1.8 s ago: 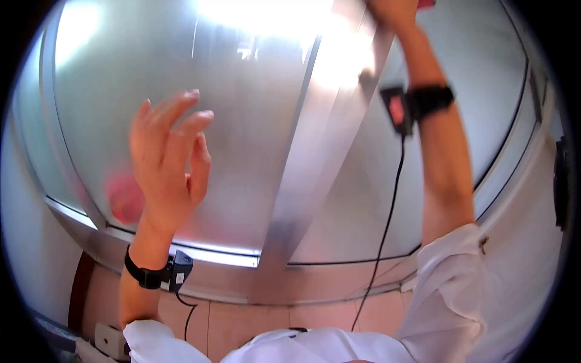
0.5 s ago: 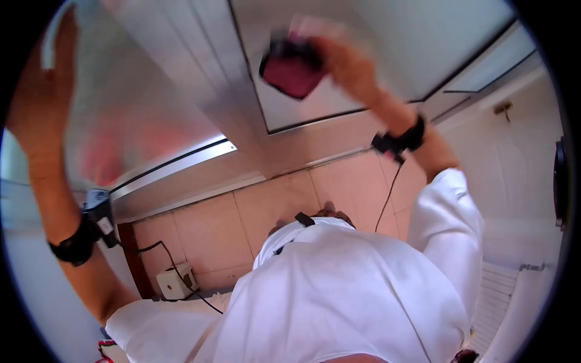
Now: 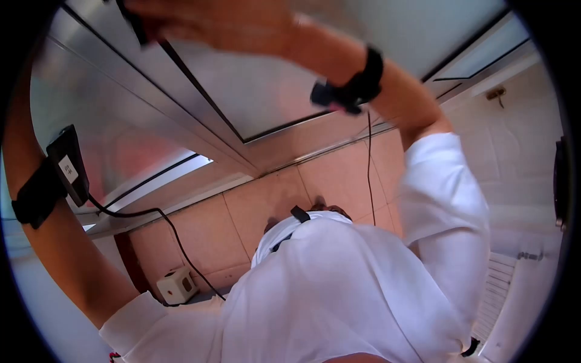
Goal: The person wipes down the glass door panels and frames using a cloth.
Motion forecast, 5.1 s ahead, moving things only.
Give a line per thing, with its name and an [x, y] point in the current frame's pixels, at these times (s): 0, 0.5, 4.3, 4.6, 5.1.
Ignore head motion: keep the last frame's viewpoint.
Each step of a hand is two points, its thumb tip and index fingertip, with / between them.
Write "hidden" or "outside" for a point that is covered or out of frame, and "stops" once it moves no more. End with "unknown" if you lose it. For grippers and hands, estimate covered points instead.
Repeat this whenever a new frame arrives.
pink cloth with black trim: [141, 22] [290, 5] [415, 49] [454, 55] [369, 80]
right hand: [160, 38]/[129, 8] [305, 5]/outside [413, 47]/[435, 38] [449, 54]/[457, 52] unknown

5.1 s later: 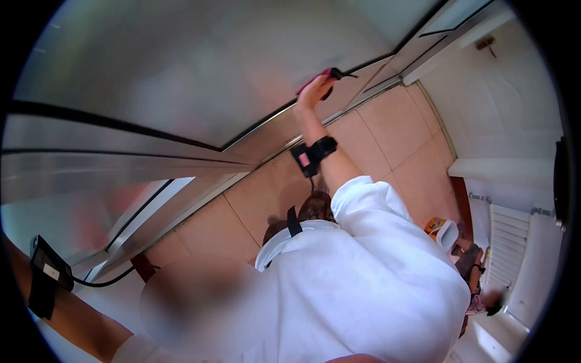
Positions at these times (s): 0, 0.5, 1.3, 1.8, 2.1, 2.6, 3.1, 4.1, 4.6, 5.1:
pink cloth with black trim: [325, 57] [214, 151] [333, 89] [391, 68] [433, 13] [374, 64] [352, 80] [254, 162] [271, 154] [281, 150]

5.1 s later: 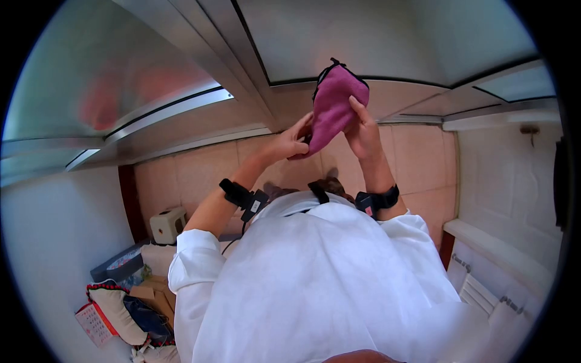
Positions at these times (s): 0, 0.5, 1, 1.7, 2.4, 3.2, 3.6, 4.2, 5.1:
pink cloth with black trim: [338, 104] [321, 119] [301, 152] [206, 16] hidden outside hidden hidden hidden
left hand: [305, 145]/[313, 110] [309, 123]/[310, 117] [297, 144]/[293, 133] outside [98, 247]/[92, 251] [140, 238]/[145, 259] [65, 168]/[52, 176] unknown
right hand: [351, 98]/[337, 92] [349, 101]/[339, 100] [308, 142]/[304, 132] [220, 51]/[185, 32] unknown

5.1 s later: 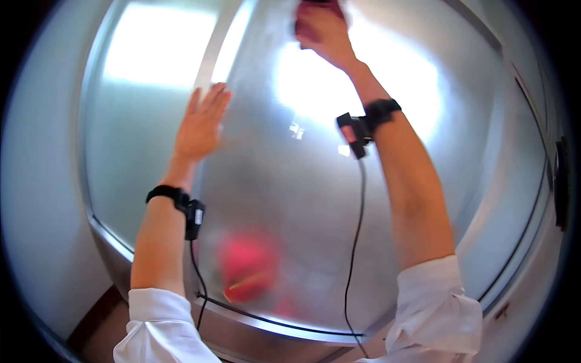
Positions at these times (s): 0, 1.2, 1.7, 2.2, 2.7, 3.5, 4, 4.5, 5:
pink cloth with black trim: [319, 18] [494, 111] [368, 23] [355, 60] [508, 175] [495, 137] [293, 71] [448, 119] [534, 195]
left hand: [217, 121]/[231, 91] [231, 125]/[249, 107] [254, 139]/[273, 140] [250, 138]/[275, 139] [243, 132]/[269, 129] [243, 129]/[261, 122] [246, 122]/[246, 86] [240, 120]/[251, 89] [241, 121]/[254, 87]
right hand: [305, 39]/[309, 14] [478, 92]/[490, 93] [345, 26]/[368, 11] [348, 64]/[365, 42] [496, 165]/[505, 156] [479, 136]/[492, 123] [277, 90]/[283, 64] [441, 123]/[451, 94] [523, 196]/[535, 188]

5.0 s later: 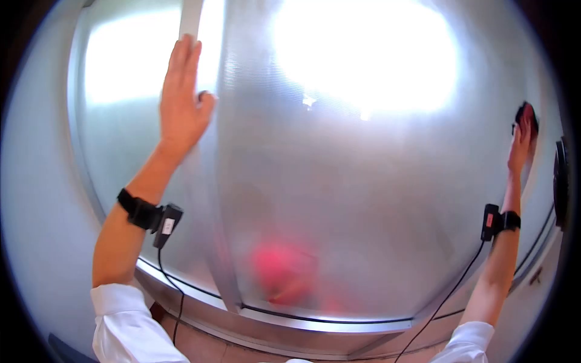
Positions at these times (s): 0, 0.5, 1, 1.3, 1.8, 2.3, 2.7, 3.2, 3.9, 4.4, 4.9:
pink cloth with black trim: [526, 125] [425, 7] [253, 77] [465, 92] [524, 152] [323, 83] [261, 168] [509, 170] [394, 214] [247, 185] [491, 199]
left hand: [196, 92]/[205, 44] [198, 78]/[194, 27] [197, 87]/[198, 38] [198, 79]/[207, 36] [200, 86]/[202, 41] [204, 84]/[197, 45] [205, 77]/[208, 44] [212, 80]/[212, 49] [211, 75]/[206, 32] [209, 75]/[209, 45] [229, 80]/[212, 35]
right hand: [516, 126]/[525, 119] [406, 33]/outside [250, 105]/[247, 86] [453, 110]/[459, 81] [520, 154]/[526, 140] [305, 122]/[301, 80] [261, 194]/[251, 166] [494, 183]/[507, 162] [373, 222]/[402, 200] [252, 215]/[243, 193] [471, 212]/[486, 191]

